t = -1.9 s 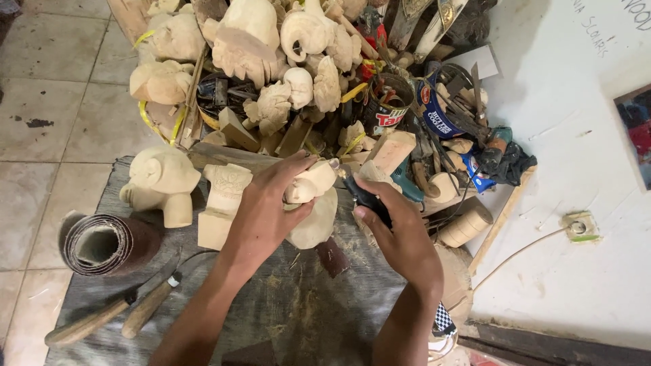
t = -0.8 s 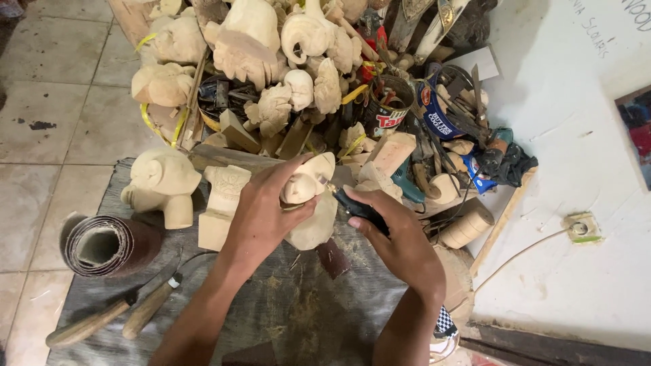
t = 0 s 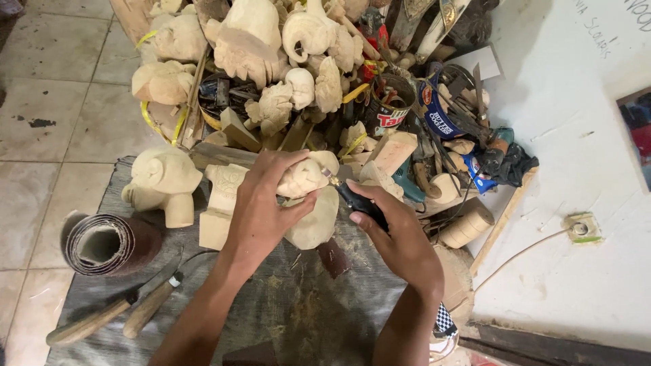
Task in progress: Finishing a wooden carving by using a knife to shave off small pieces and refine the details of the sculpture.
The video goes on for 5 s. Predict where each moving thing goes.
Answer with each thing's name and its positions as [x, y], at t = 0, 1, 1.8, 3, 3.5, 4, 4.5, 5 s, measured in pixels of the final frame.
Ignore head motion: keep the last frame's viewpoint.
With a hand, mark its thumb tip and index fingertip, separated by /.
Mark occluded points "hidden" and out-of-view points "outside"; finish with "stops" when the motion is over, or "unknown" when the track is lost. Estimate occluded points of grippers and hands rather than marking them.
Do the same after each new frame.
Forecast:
left hand: [313, 195]/[303, 158] [315, 193]/[297, 160] [323, 203]/[305, 163] [311, 201]/[302, 162] [311, 203]/[308, 163] [314, 199]/[305, 160] [315, 197]/[303, 166] [313, 199]/[301, 173]

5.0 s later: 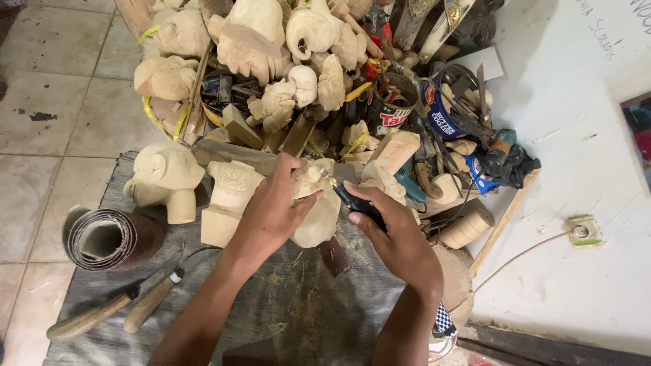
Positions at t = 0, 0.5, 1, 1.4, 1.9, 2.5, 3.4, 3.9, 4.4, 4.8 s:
left hand: [315, 198]/[303, 172] [319, 198]/[304, 170] [312, 196]/[302, 168] [313, 200]/[302, 171] [316, 197]/[302, 171] [316, 196]/[301, 169] [314, 199]/[311, 164] [317, 199]/[314, 158] [317, 201]/[315, 161] [321, 195]/[314, 150]
right hand: [355, 212]/[345, 181] [353, 212]/[341, 183] [349, 216]/[338, 187] [347, 216]/[337, 187] [354, 213]/[344, 182] [347, 215]/[338, 188] [359, 220]/[354, 192] [357, 213]/[349, 185] stops

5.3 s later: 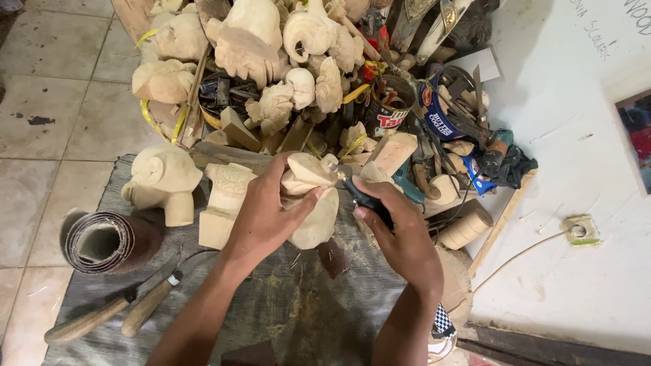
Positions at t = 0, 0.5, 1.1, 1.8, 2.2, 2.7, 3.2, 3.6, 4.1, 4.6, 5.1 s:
black rotary carving tool: [366, 199] [362, 201] [362, 199] [359, 197] [362, 197] [365, 201] [363, 202] [357, 205] [363, 202] [357, 205] [355, 206]
left hand: [320, 190]/[303, 161] [321, 187]/[307, 171] [311, 191]/[303, 154] [305, 195]/[307, 160] [314, 195]/[308, 157] [316, 186]/[302, 162] [317, 190]/[300, 158] [321, 194]/[302, 162] [319, 207]/[296, 160] [316, 194]/[294, 154] [315, 197]/[295, 159]
right hand: [357, 207]/[352, 181] [354, 211]/[347, 185] [353, 208]/[348, 182] [351, 205]/[347, 175] [353, 204]/[349, 176] [357, 208]/[350, 182] [356, 209]/[349, 182] [351, 216]/[343, 188] [356, 208]/[348, 178] [350, 215]/[342, 186] [347, 214]/[340, 187]

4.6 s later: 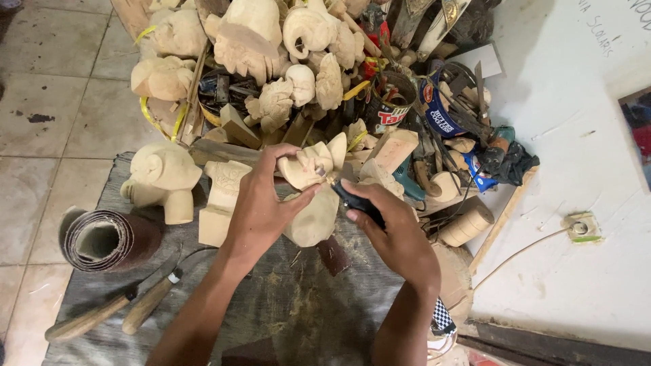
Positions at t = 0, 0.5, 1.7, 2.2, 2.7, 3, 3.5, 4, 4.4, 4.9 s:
small carved wooden bust figurine: [310, 165] [316, 168] [315, 162] [312, 160] [319, 168] [319, 170] [316, 167] [318, 168] [318, 167] [256, 171]
black rotary carving tool: [357, 202] [355, 203] [360, 200] [361, 199] [364, 189] [363, 192] [359, 197] [356, 201] [356, 204] [357, 213]
left hand: [316, 192]/[294, 152] [315, 195]/[295, 156] [305, 185]/[294, 160] [306, 182]/[290, 158] [313, 192]/[293, 159] [317, 195]/[292, 160] [314, 190]/[285, 154] [321, 192]/[292, 154] [322, 192]/[292, 152] [267, 188]/[241, 148]
right hand: [350, 212]/[343, 183] [347, 212]/[340, 184] [355, 209]/[349, 180] [355, 209]/[350, 177] [357, 197]/[354, 164] [356, 199]/[353, 167] [352, 203]/[346, 172] [347, 210]/[340, 181] [348, 210]/[340, 177] [350, 222]/[338, 190]

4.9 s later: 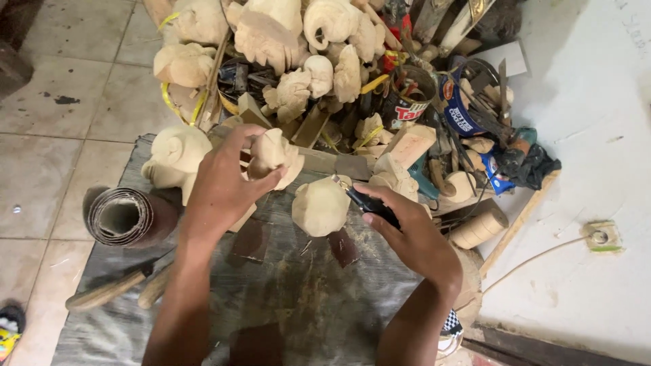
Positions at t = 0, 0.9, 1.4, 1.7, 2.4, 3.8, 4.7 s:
small carved wooden bust figurine: [274, 157] [270, 184] [262, 187] stops
black rotary carving tool: [371, 204] [369, 206] [375, 203] [388, 198] [382, 203] [376, 198] [364, 201]
rounded pale wooden carving: [320, 206] [320, 206] [328, 206] [332, 202] [329, 208] [325, 205] [326, 187]
left hand: [284, 174]/[260, 134] [277, 195]/[271, 159] [333, 237]/[323, 179] [333, 235]/[318, 180] [340, 241]/[319, 200] [342, 217]/[341, 177] [341, 199]/[336, 159]
right hand: [364, 212]/[354, 181] [365, 214]/[352, 185] [371, 209]/[358, 183] [382, 206]/[373, 176] [377, 211]/[367, 184] [375, 202]/[363, 178] [360, 208]/[347, 188]

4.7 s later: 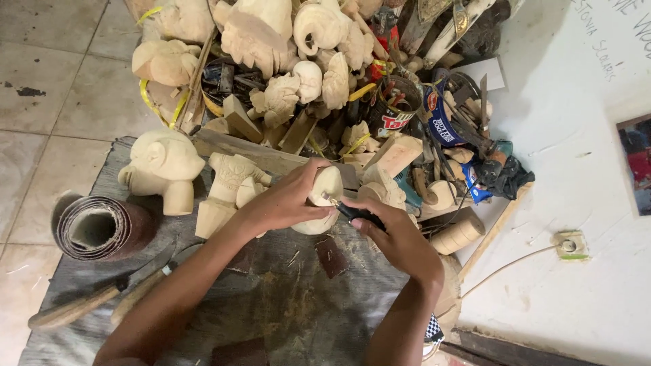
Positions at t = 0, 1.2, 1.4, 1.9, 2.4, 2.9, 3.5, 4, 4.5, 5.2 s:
black rotary carving tool: [358, 213] [360, 211] [359, 212] [362, 213] [365, 209] [359, 217] [361, 210] [369, 205] [365, 214] [365, 211]
right hand: [354, 220]/[341, 200] [355, 223]/[342, 205] [352, 219]/[339, 199] [354, 222]/[344, 203] [356, 215]/[347, 193] [354, 222]/[340, 203] [357, 219]/[346, 199] [363, 210]/[352, 186] [359, 222]/[347, 201] [357, 218]/[355, 197]

